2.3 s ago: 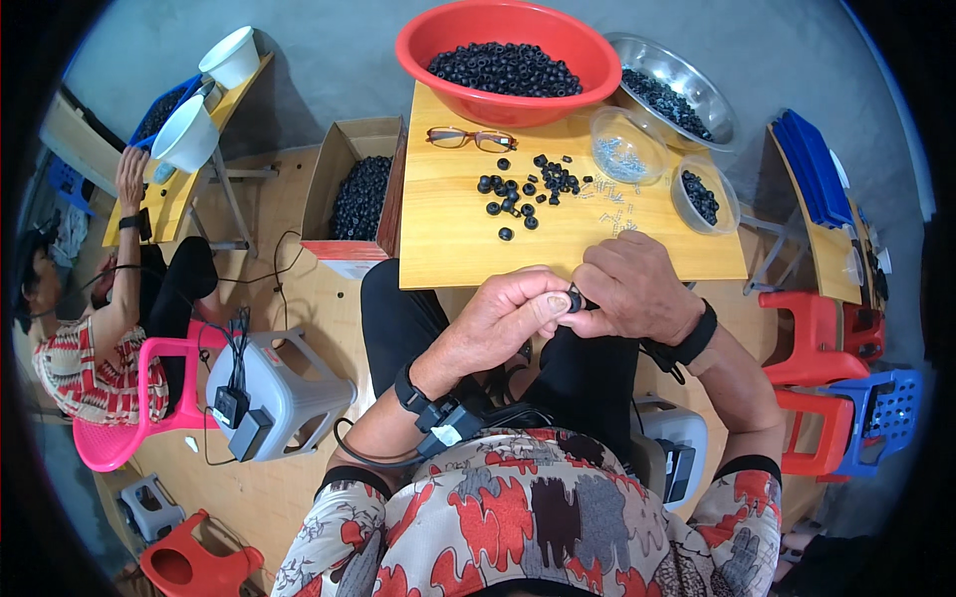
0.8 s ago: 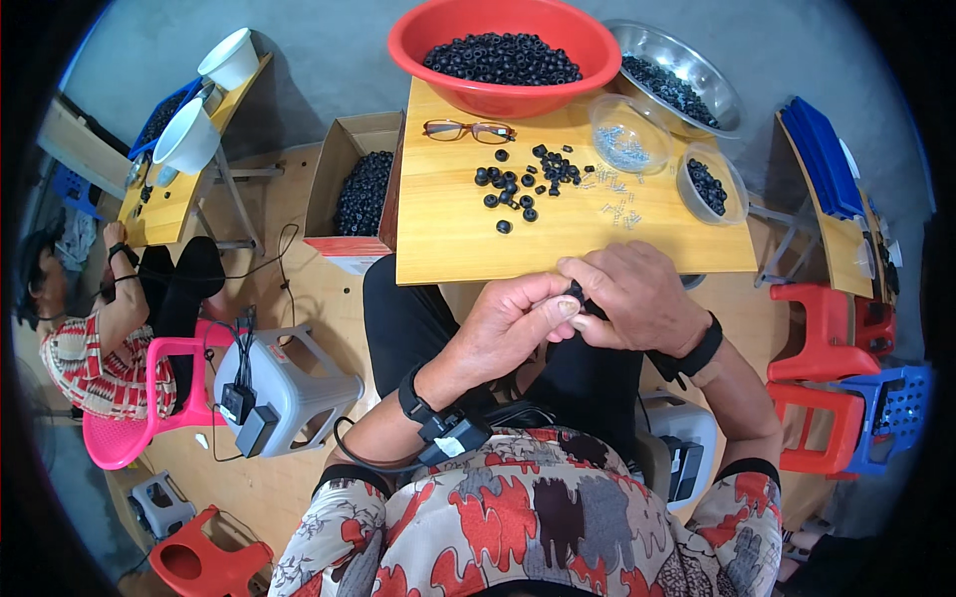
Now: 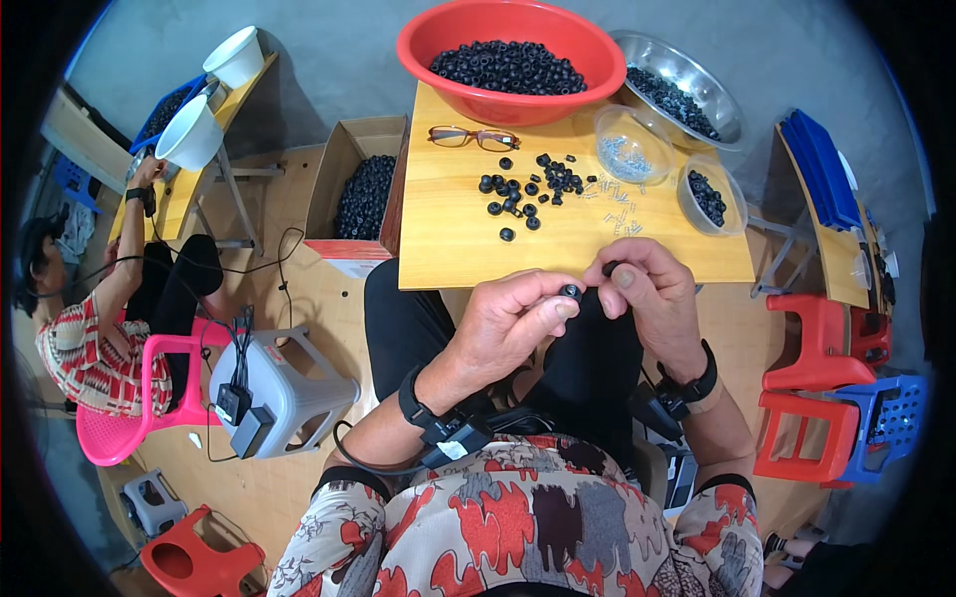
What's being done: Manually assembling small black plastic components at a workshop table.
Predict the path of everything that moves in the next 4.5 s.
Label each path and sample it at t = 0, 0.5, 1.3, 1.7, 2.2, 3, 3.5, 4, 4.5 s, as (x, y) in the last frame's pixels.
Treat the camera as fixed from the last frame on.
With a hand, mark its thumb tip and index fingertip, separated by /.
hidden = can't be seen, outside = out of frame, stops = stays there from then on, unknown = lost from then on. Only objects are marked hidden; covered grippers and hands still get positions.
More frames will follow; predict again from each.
round black plastic housing: (571, 293) (573, 295) (566, 291) (568, 291) (565, 294) (559, 272) (565, 283) (575, 291) (573, 292)
small black plastic plunger: (611, 269) (599, 273) (580, 280) (574, 286) hidden hidden hidden hidden hidden
left hand: (566, 306)/(578, 292) (568, 308)/(579, 295) (562, 303)/(574, 292) (565, 307)/(574, 295) (564, 307)/(574, 302) (549, 274)/(567, 281) (545, 277)/(567, 282) (565, 296)/(580, 300) (563, 295)/(573, 299)
right hand: (616, 274)/(603, 255) (617, 287)/(611, 272) (594, 282)/(581, 266) (587, 285)/(577, 272) (581, 291)/(567, 283) (566, 300)/(589, 257) (562, 299)/(585, 272) (571, 303)/(591, 282) (570, 301)/(598, 282)

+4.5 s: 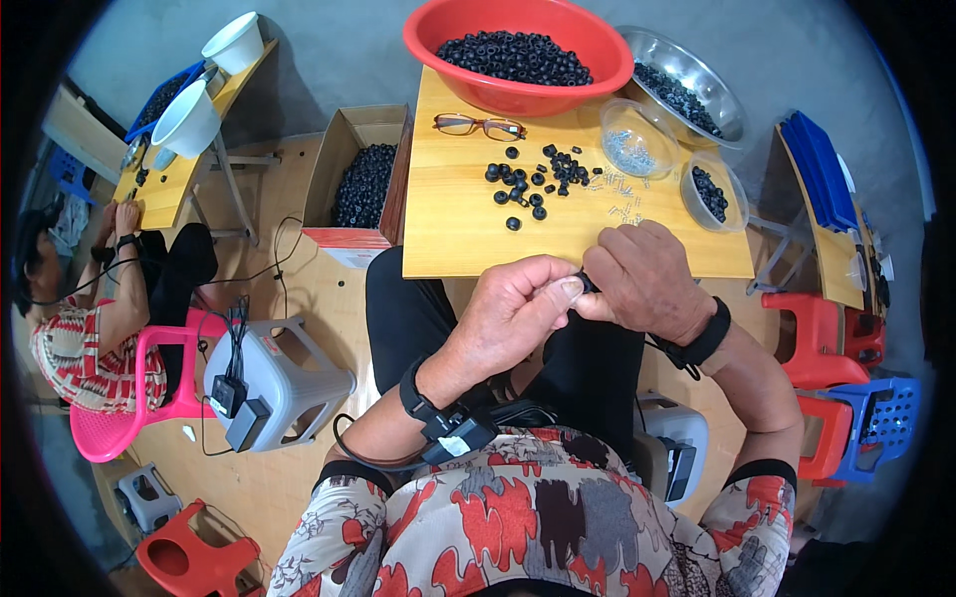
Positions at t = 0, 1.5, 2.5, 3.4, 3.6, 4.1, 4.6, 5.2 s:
round black plastic housing: (583, 282) (586, 282) (586, 287) (581, 283) (621, 241) hidden hidden hidden
round black plastic housing: (539, 213) (539, 213) (539, 213) (539, 213) (539, 213) (539, 213) (539, 213) (568, 234)
left hand: (574, 285)/(582, 290) (586, 292)/(598, 282) (582, 297)/(597, 288) (572, 283)/(584, 297) (556, 278)/(569, 291) (559, 280)/(567, 295) (572, 290)/(569, 313) (545, 254)/(553, 259)
right hand: (579, 291)/(608, 273) (582, 301)/(611, 277) (580, 317)/(604, 278) (596, 281)/(587, 272) (636, 240)/(629, 235) (677, 202)/(677, 193) (554, 224)/(554, 213) (573, 244)/(569, 228)

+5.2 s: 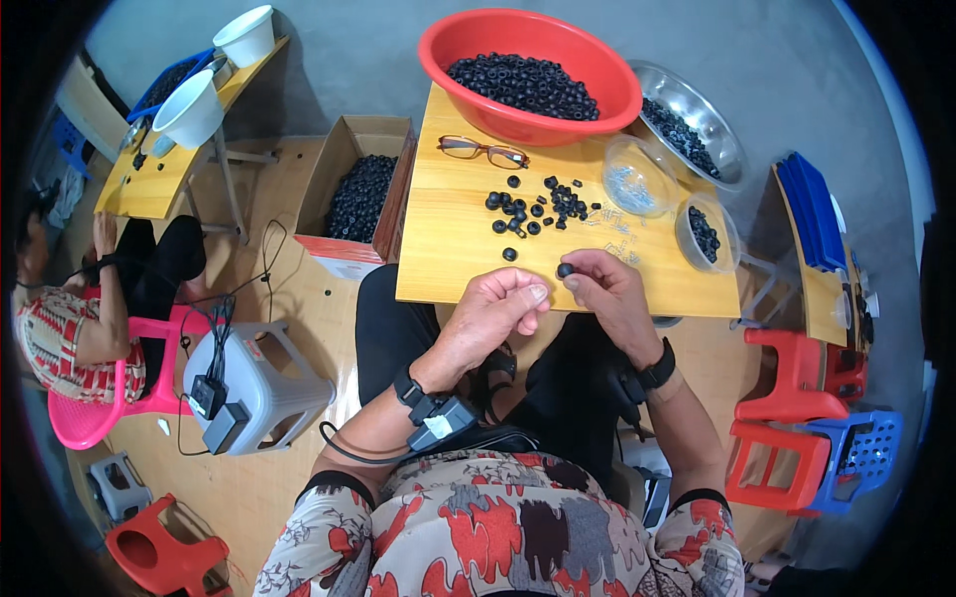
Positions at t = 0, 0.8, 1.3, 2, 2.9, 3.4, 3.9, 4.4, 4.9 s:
round black plastic housing: (565, 270) (566, 306) (568, 307) (556, 313) (554, 302) (558, 303) (564, 313) (573, 327) (552, 298)
small black plastic plunger: (560, 225) (560, 225) (560, 225) (560, 225) (560, 225) (560, 225) (560, 225) (561, 225) (572, 255)
tiny metal spring: hidden hidden hidden hidden (571, 282) (563, 300) hidden hidden hidden
left hand: (539, 287)/(547, 293) (554, 301)/(564, 302) (550, 303)/(573, 307) (554, 321)/(558, 303) (549, 307)/(557, 292) (554, 308)/(561, 294) (558, 318)/(566, 303) (570, 331)/(579, 321) (547, 305)/(557, 287)
right hand: (568, 280)/(565, 263) (563, 323)/(567, 292) (571, 316)/(564, 292) (611, 247)/(608, 242) (582, 278)/(571, 269) (572, 296)/(565, 286) (584, 273)/(582, 264) (567, 232)/(567, 221) (582, 257)/(573, 248)

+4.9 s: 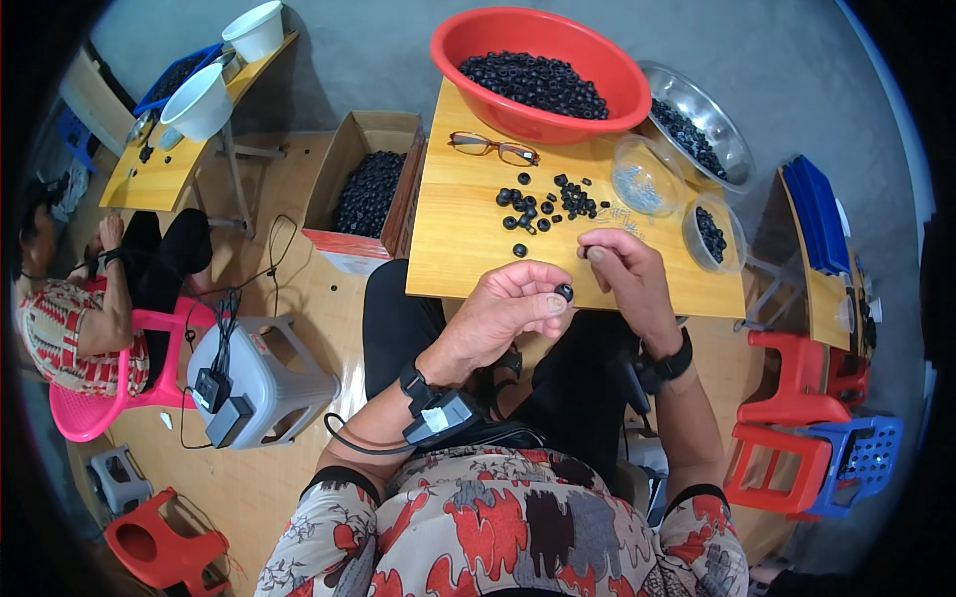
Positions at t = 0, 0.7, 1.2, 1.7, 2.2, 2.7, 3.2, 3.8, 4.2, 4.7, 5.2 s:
small black plastic plunger: (583, 251) (584, 294) (580, 299) (575, 292) hidden hidden hidden hidden hidden hidden hidden
left hand: (558, 300)/(567, 283) (566, 308)/(574, 291) (564, 309)/(575, 295) (560, 300)/(571, 290) (557, 291)/(570, 286) (553, 285)/(563, 283) (555, 292)/(567, 283) (554, 291)/(565, 287) (552, 283)/(565, 283) (555, 291)/(566, 297) (564, 301)/(573, 314)
right hand: (592, 254)/(583, 245) (594, 295)/(579, 283) (591, 297)/(570, 292) (585, 286)/(566, 286) (581, 279)/(561, 276) (593, 272)/(578, 267) (582, 283)/(571, 274) (577, 285)/(564, 278) (552, 322)/(584, 270) (555, 316)/(579, 293) (564, 318)/(585, 297)

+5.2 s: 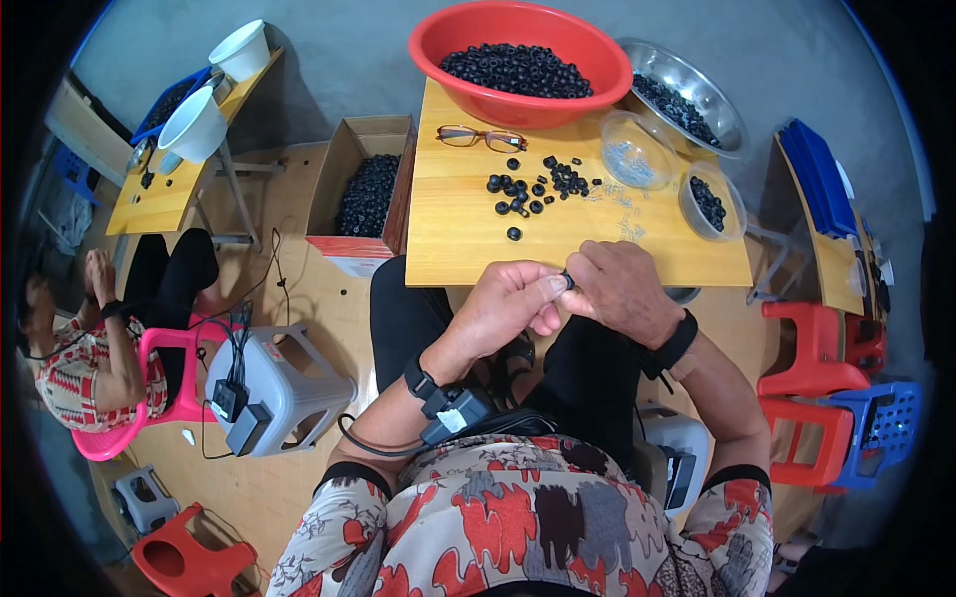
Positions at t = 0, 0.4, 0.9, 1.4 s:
round black plastic housing: (568, 279) (575, 287) (584, 287) (585, 293)
left hand: (560, 278)/(572, 292) (564, 287)/(576, 295) (575, 292)/(588, 296) (587, 307)/(599, 305)
right hand: (563, 296)/(582, 273) (565, 303)/(589, 283) (573, 302)/(602, 282) (579, 313)/(600, 286)

